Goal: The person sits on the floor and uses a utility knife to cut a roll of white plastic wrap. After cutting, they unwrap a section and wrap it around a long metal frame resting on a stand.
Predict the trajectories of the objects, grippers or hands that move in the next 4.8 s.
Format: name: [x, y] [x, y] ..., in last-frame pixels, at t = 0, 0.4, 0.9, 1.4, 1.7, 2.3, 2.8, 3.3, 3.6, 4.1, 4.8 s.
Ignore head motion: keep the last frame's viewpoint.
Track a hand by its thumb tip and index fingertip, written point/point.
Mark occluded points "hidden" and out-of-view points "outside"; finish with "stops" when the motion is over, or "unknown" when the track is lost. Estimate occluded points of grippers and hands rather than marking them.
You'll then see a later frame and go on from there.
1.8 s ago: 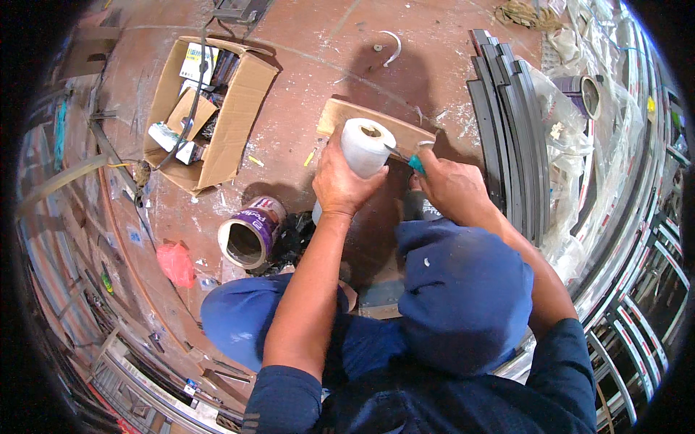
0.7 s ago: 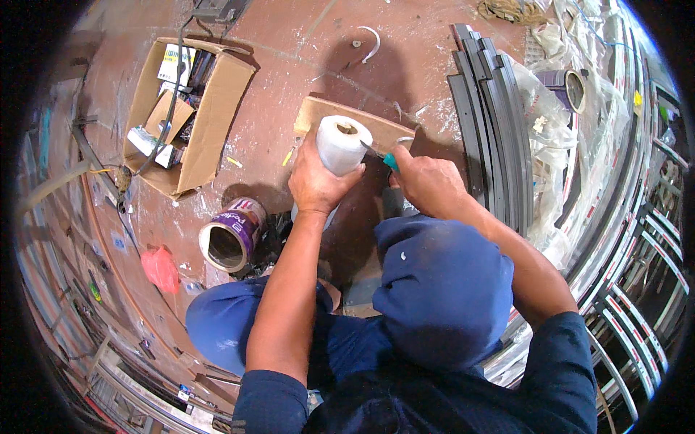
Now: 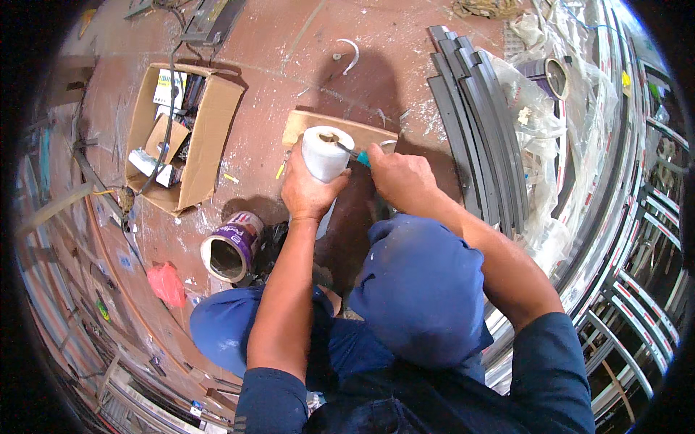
teal utility knife: [362, 157] [363, 155] [355, 149] [348, 150] [358, 160] [352, 157] [348, 152] [347, 150] [356, 150] [354, 148] [359, 152]
left hand: [346, 174]/[305, 141] [344, 173]/[305, 140] [339, 167]/[303, 133] [329, 166]/[301, 132] [332, 172]/[296, 134] [341, 168]/[297, 135] [338, 166]/[299, 136] [340, 164]/[297, 134] stops
right hand: [381, 169]/[382, 163] [380, 165]/[380, 159] [376, 161]/[376, 153] [367, 159]/[368, 152] [373, 170]/[376, 164] [368, 168]/[370, 160] [367, 166]/[368, 154] [365, 161]/[367, 152] [372, 162]/[374, 155] stops

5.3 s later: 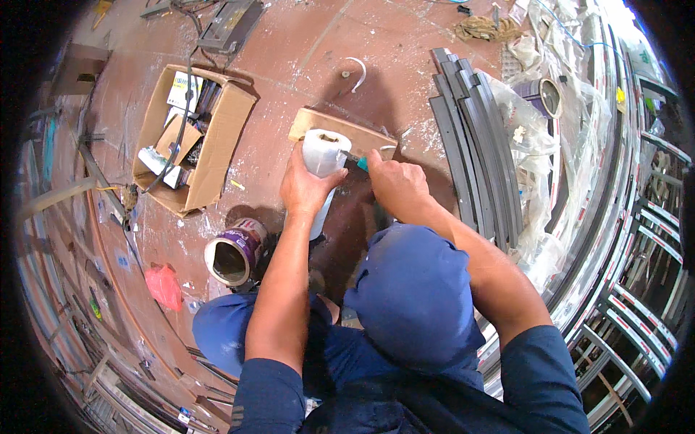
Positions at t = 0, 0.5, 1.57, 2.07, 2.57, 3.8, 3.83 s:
roll of white plastic wrap: [321, 169] [334, 173] [267, 349] [270, 350] [272, 325] [280, 342] [279, 343]
teal utility knife: [363, 164] [373, 155] [315, 351] [323, 337] [316, 357] [347, 362] [346, 365]
left hand: [343, 174]/[304, 142] [353, 172]/[314, 139] [325, 370]/[218, 316] [327, 360]/[222, 311] [323, 314]/[230, 300] [329, 326]/[234, 307] [328, 327]/[234, 307]
right hand: [377, 173]/[379, 165] [376, 163]/[385, 153] [303, 380]/[259, 332] [307, 364]/[269, 325] [320, 352]/[284, 357] [313, 377]/[319, 363] [316, 380]/[320, 367]

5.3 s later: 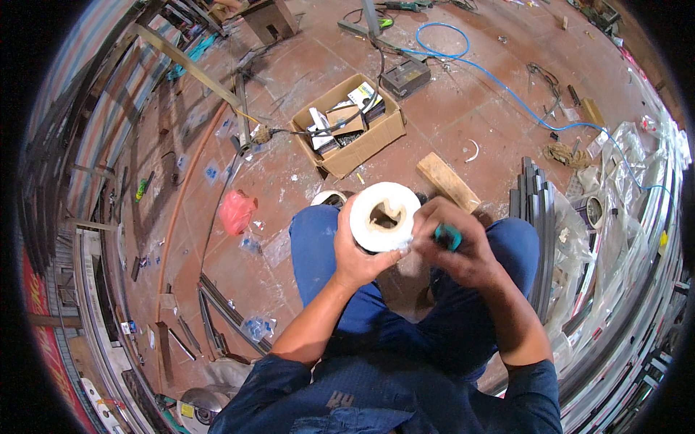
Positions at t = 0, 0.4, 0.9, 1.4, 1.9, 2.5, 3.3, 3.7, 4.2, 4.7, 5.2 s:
roll of white plastic wrap: [386, 219] [392, 226] [396, 222] [419, 209] [423, 218] [434, 211] [439, 209] [440, 206] [440, 209] stops
teal utility knife: [446, 235] [476, 201] [487, 201] [551, 206] [501, 245] [478, 235] [463, 220] [474, 221] [478, 218] stops
left hand: [405, 250]/[361, 193] [402, 247]/[375, 194] [413, 258]/[379, 194] [433, 226]/[410, 183] [431, 245]/[410, 194] [434, 233]/[422, 188] [449, 213]/[445, 188] [453, 218]/[438, 182] [458, 217]/[439, 180] stops
right hand: [420, 247]/[422, 232] [463, 184]/[455, 193] [489, 173]/[471, 192] [555, 192]/[551, 183] [493, 247]/[492, 241] [471, 235]/[470, 226] [459, 217]/[455, 215] [471, 225]/[477, 217] [477, 226]/[484, 216] [482, 230]/[490, 222] [483, 230]/[489, 222]

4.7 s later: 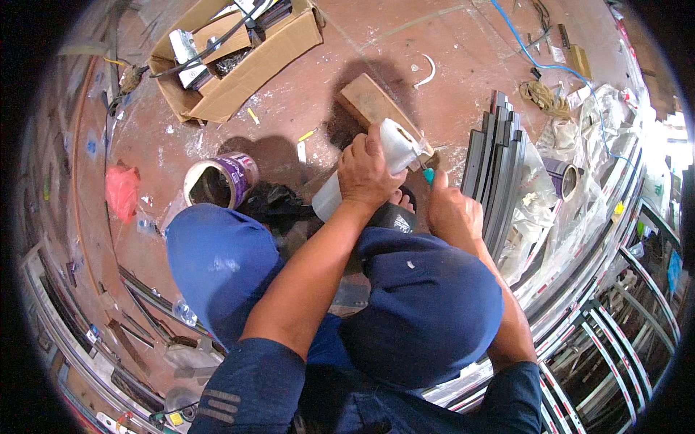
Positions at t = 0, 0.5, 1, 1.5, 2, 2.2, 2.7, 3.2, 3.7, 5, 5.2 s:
roll of white plastic wrap: [371, 166] [368, 166] [369, 162] [370, 161] [372, 157] [374, 155] [376, 156] [375, 155] [376, 156] [361, 154] [372, 152]
teal utility knife: [428, 175] [424, 174] [425, 170] [422, 169] [422, 162] [418, 159] [421, 166] [419, 165] [417, 160] [476, 177] [473, 184]
left hand: [396, 168]/[372, 122] [395, 167]/[372, 121] [394, 165]/[374, 119] [394, 166]/[373, 119] [395, 164]/[371, 116] [395, 168]/[371, 117] [394, 169]/[373, 117] [393, 166]/[373, 113] [393, 169]/[376, 117] [379, 166]/[361, 112] [383, 168]/[360, 112]
right hand: [429, 196]/[441, 187] [430, 196]/[439, 186] [429, 189]/[438, 181] [430, 187]/[438, 177] [430, 178]/[436, 170] [428, 178]/[434, 170] [427, 184]/[434, 179] [420, 188]/[433, 175] [414, 195]/[433, 175] [466, 181]/[479, 187] [459, 187]/[467, 187]

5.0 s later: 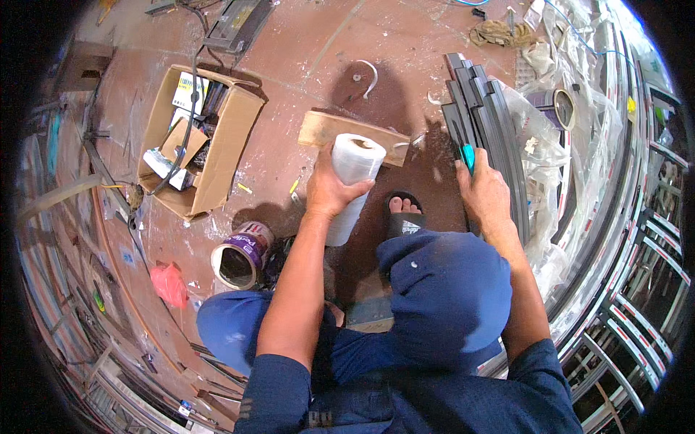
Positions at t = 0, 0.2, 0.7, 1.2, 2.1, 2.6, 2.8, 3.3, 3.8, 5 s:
teal utility knife: [467, 155] [465, 165] [444, 193] [433, 205] [398, 177] [403, 182] [403, 182] [401, 176] [400, 173] [409, 171]
left hand: [371, 184]/[335, 141] [375, 183]/[333, 142] [380, 207]/[324, 167] [375, 206]/[310, 165] [375, 187]/[335, 141] [377, 179]/[336, 142] [376, 179]/[337, 142] [377, 178]/[342, 142] [379, 177]/[343, 141] [373, 177]/[339, 137]
right hand: [457, 164]/[474, 164] [451, 174]/[461, 169] [436, 206]/[438, 190] [427, 226]/[430, 208] [409, 198]/[409, 169] [414, 202]/[416, 177] [411, 200]/[417, 185] [414, 195]/[420, 188] [410, 196]/[419, 186] [413, 183]/[427, 177]

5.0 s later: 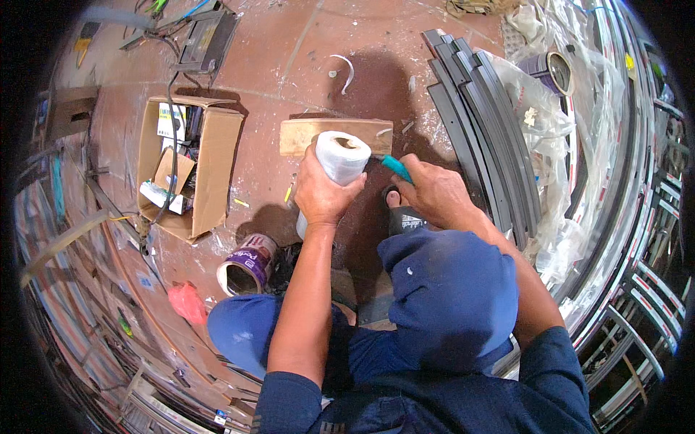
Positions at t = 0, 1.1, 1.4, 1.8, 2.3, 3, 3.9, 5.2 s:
roll of white plastic wrap: [335, 171] [334, 170] [333, 170] [333, 170] [332, 170] [329, 170] [325, 168] [318, 170]
teal utility knife: [394, 166] [382, 171] [380, 167] [379, 165] [380, 164] [374, 160] [371, 153] [357, 162]
right hand: [399, 178]/[414, 169] [396, 184]/[401, 173] [397, 180]/[399, 174] [394, 187]/[400, 173] [394, 193]/[403, 173] [395, 186]/[398, 167] [393, 167]/[393, 160] [378, 175]/[381, 169]

